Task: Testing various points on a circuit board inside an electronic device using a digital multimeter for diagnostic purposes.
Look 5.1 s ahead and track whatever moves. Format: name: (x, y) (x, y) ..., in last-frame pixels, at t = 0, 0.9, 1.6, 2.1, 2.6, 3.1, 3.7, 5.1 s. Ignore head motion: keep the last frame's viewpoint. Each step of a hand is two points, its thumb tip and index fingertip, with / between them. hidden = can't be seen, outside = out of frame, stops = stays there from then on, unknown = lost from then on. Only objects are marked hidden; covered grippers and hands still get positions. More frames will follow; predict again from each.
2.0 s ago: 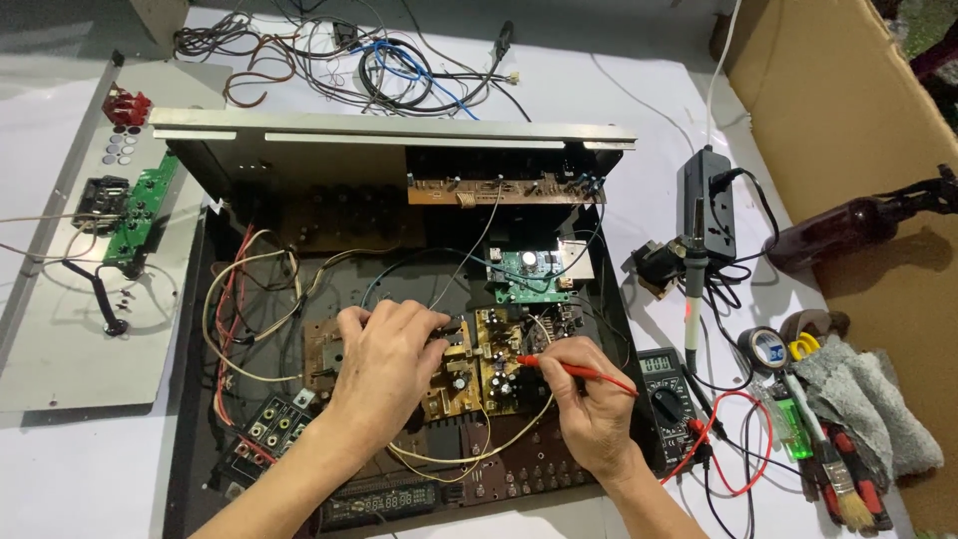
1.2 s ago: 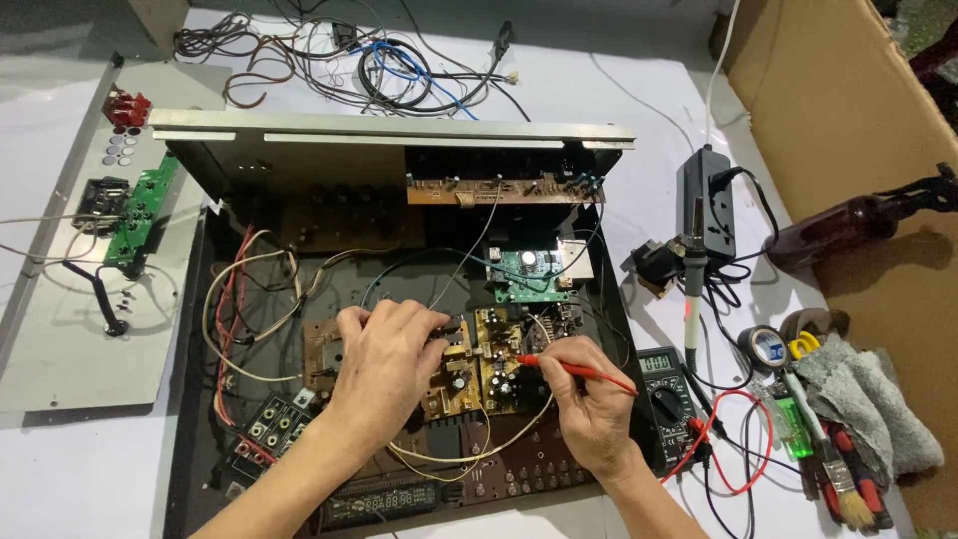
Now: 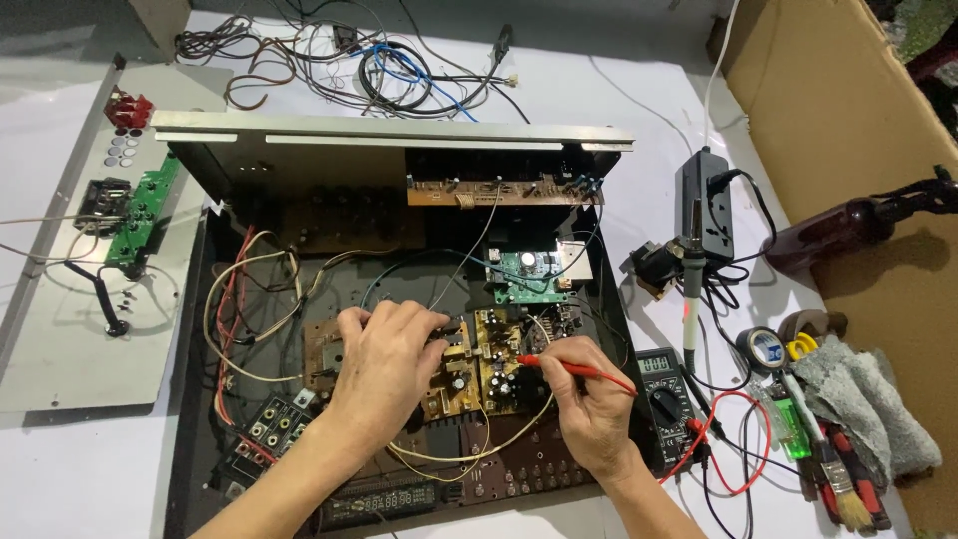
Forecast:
left hand: (443, 345)/(444, 325) (499, 407)/(493, 375) (501, 409)/(492, 379) (498, 407)/(488, 385) stops

